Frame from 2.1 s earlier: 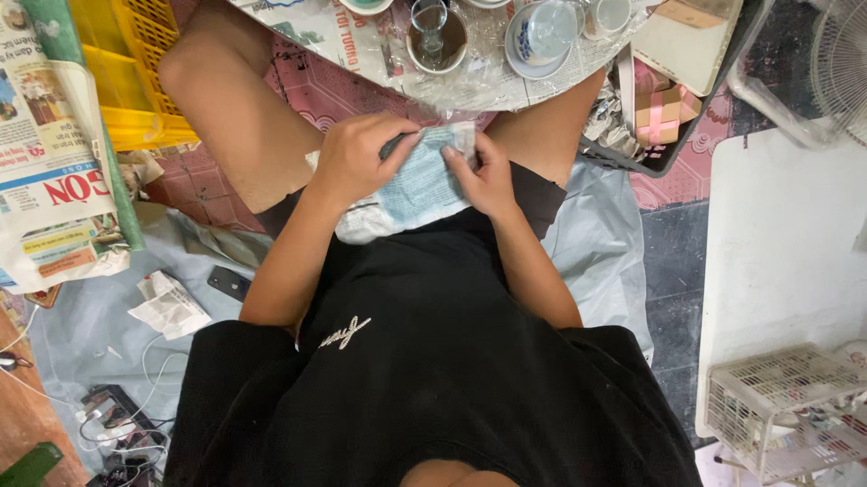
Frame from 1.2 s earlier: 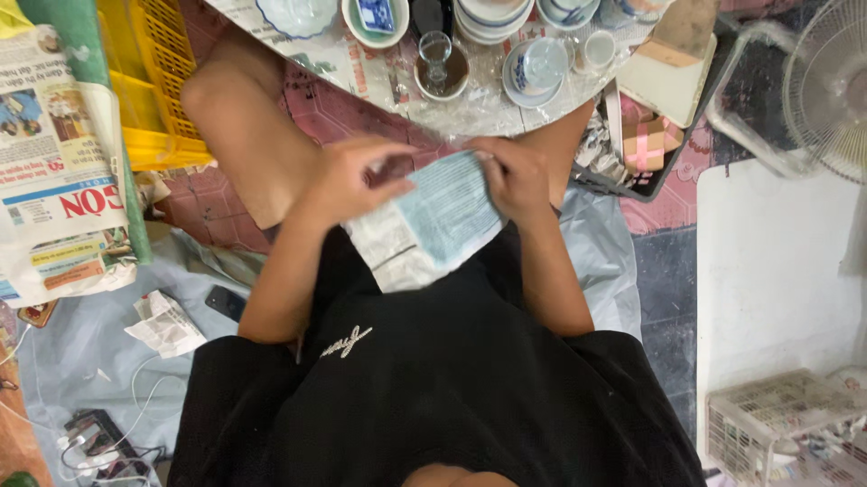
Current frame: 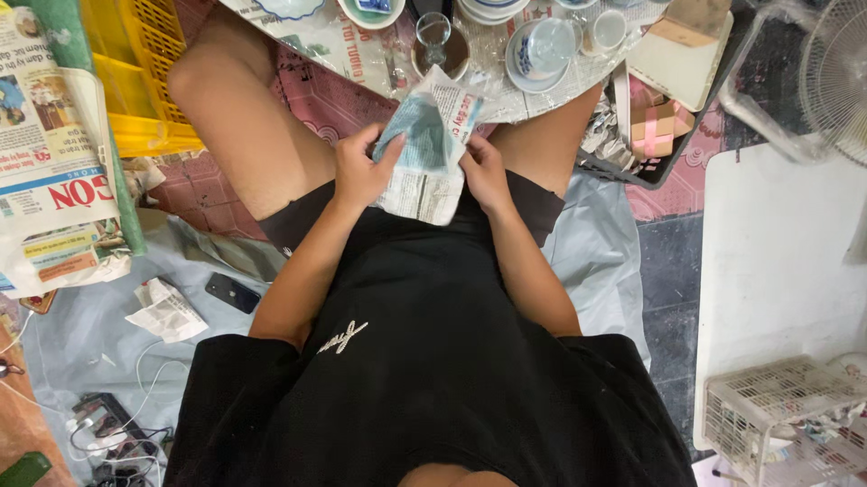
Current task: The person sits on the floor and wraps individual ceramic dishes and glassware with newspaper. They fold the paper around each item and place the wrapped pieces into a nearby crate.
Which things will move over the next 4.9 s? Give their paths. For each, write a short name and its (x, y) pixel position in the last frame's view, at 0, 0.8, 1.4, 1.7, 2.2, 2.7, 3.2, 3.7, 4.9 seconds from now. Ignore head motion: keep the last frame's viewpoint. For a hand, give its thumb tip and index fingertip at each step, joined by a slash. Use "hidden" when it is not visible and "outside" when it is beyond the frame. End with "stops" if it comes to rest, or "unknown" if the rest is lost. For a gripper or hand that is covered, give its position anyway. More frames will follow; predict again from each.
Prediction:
blue-printed newspaper piece: (427, 149) (427, 153) (423, 167) (421, 167) (426, 150) (419, 139) (424, 147) (418, 142) (428, 169)
left hand: (402, 139)/(396, 135) (397, 150)/(398, 134) (376, 146)/(389, 149) (374, 147)/(387, 153) (400, 141)/(402, 126) (391, 133)/(392, 119) (390, 137)/(396, 130) (377, 134)/(385, 141) (419, 166)/(420, 152)
right hand: (454, 149)/(448, 140) (457, 146)/(451, 134) (455, 150)/(450, 155) (470, 146)/(450, 155) (444, 155)/(472, 126) (452, 140)/(453, 130) (452, 146)/(452, 132) (470, 140)/(451, 139) (442, 152)/(444, 134)

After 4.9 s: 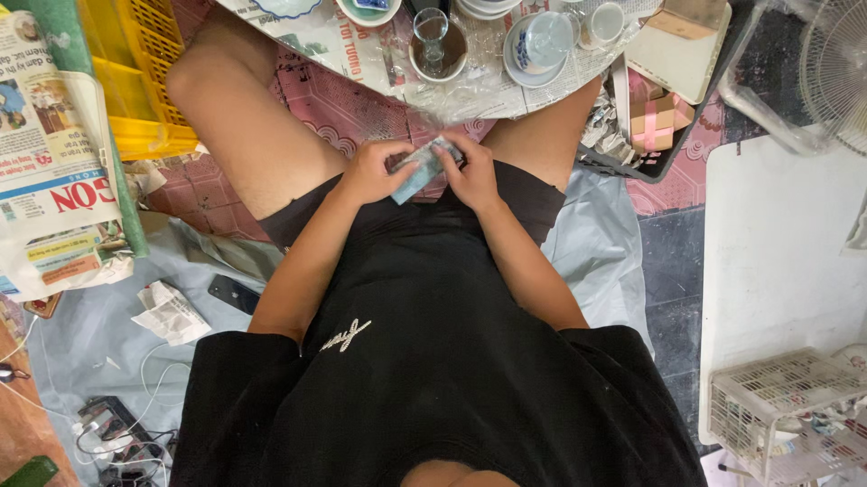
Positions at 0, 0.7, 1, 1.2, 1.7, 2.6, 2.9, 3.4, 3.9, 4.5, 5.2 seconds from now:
blue-printed newspaper piece: (424, 168) (423, 163) (420, 168) (424, 168) (426, 150) (421, 152) (419, 150) (420, 151) (401, 157) outside outside
left hand: (416, 165)/(416, 151) (410, 153)/(411, 140) (401, 152)/(412, 155) (401, 158)/(413, 159) (413, 144)/(412, 140) (406, 154)/(420, 142) (399, 149)/(417, 143) (411, 147)/(414, 135) (386, 151)/(388, 139) outside outside
right hand: (438, 151)/(440, 132) (434, 157)/(432, 144) (440, 156)/(432, 150) (445, 155)/(434, 154) (433, 152)/(442, 126) (437, 154)/(431, 136) (433, 155)/(428, 135) (431, 154)/(429, 138) (423, 162)/(418, 144) (354, 159)/(339, 110) (344, 133)/(329, 88)

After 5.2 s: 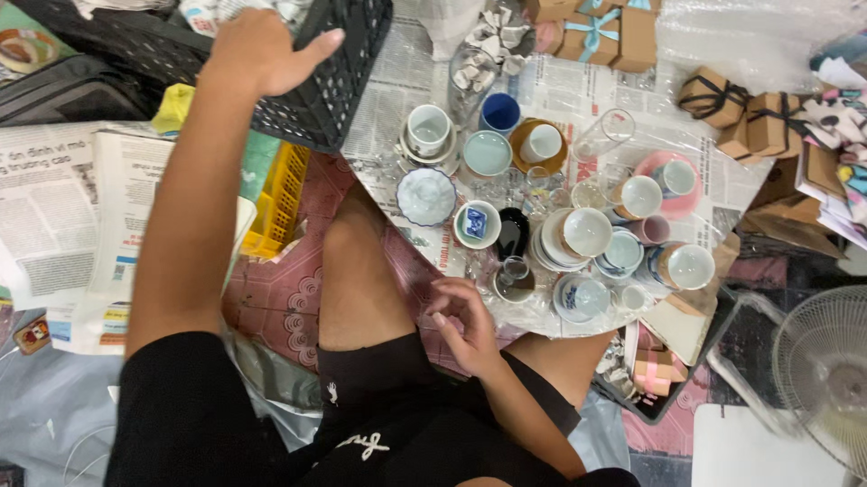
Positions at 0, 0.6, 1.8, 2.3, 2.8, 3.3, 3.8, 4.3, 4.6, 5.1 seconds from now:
crumpled newspaper wad: (473, 70) hidden (472, 74) (472, 72) (479, 171) (487, 301) (469, 320) (470, 333) (484, 326) (465, 310)
left hand: (329, 43)/(273, 42) (473, 82)/(469, 79) (470, 93)/(445, 72) (457, 70)/(448, 61) unknown
right hand: (436, 318)/(440, 289) (463, 317)/(469, 293) (460, 306)/(463, 284) (462, 305)/(463, 283) (465, 309)/(468, 288) (474, 323)/(507, 294) (488, 342)/(502, 315) (506, 341)/(506, 332) (506, 339)/(512, 339) (524, 347)/(532, 326)

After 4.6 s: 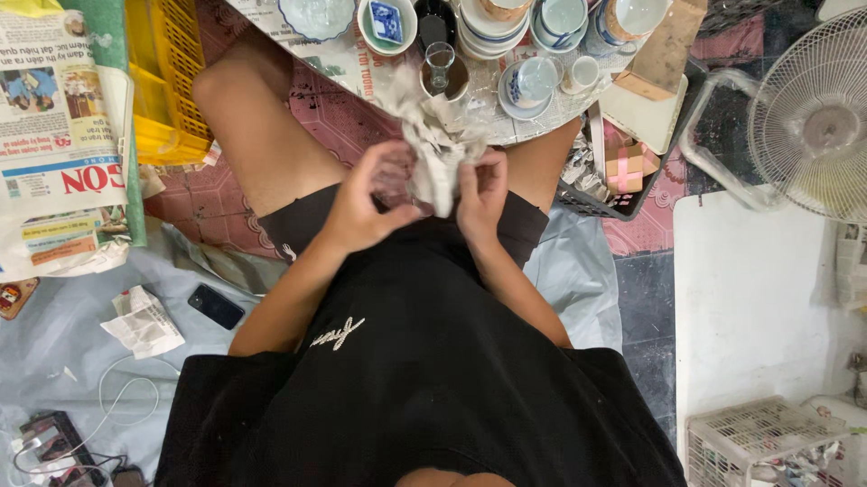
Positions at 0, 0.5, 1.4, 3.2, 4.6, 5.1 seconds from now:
crumpled newspaper wad: (433, 146) (410, 136) (414, 130) hidden hidden hidden
left hand: (414, 205)/(398, 149) (345, 149)/(341, 112) (386, 173)/(376, 124) unknown
right hand: (465, 163)/(471, 161) (485, 166)/(490, 141) (450, 172)/(456, 165) (309, 135)/(294, 108) (390, 62)/(410, 4) (391, 70)/(399, 35)

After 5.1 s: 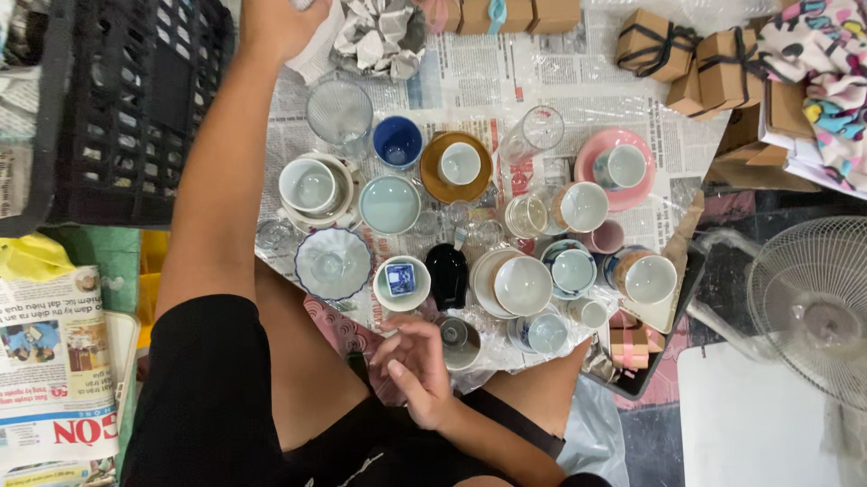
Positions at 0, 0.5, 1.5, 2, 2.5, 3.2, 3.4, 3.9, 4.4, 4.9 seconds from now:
large torn newspaper sheet: hidden hidden (449, 377) (426, 385) (410, 425) (444, 396) (446, 448) (423, 399) (434, 329) (422, 358)
tall clear glass tumbler: hidden hidden hidden hidden hidden hidden hidden (445, 379) (395, 478) (273, 407)
right hand: (393, 366)/(400, 328) (393, 388)/(394, 361) (494, 398)/(461, 355) (475, 402)/(444, 364) (470, 387)/(433, 365) (478, 398)/(427, 377) (468, 403)/(418, 394) (479, 374)/(441, 362) (472, 377)/(445, 356) (512, 391)/(501, 370)

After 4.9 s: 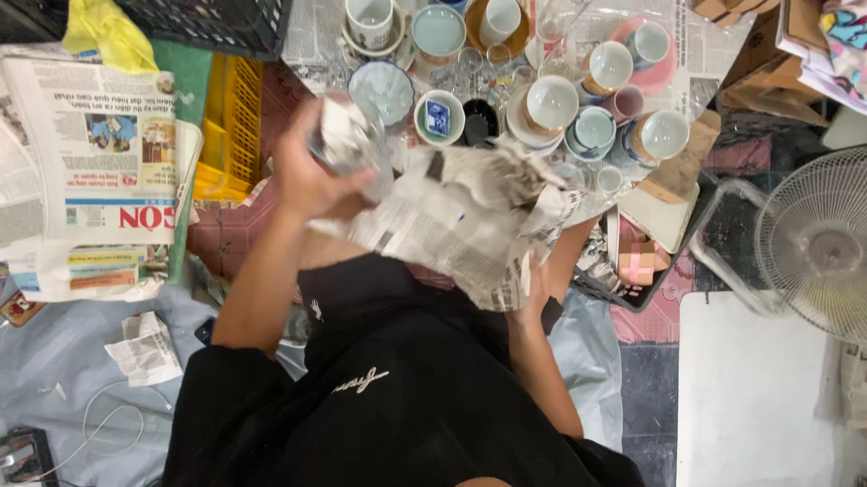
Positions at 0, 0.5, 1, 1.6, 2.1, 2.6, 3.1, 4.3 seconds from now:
large torn newspaper sheet: (454, 223) (427, 225) (420, 214) (400, 209) (437, 257) (447, 287) (434, 280) (476, 263)
tall clear glass tumbler: (348, 142) outside outside hidden hidden hidden hidden hidden
left hand: (377, 167)/(347, 107) outside outside (366, 61)/outside (459, 254)/(413, 162) (418, 252)/(414, 250) (387, 221)/(387, 219) (457, 231)/(450, 194)
right hand: (536, 252)/(526, 238) (501, 240)/(490, 230) (492, 229)/(483, 219) (483, 218)/(474, 206) (499, 236)/(505, 206) (504, 273)/(492, 262) (535, 276)/(520, 236) (592, 235)/(591, 230)

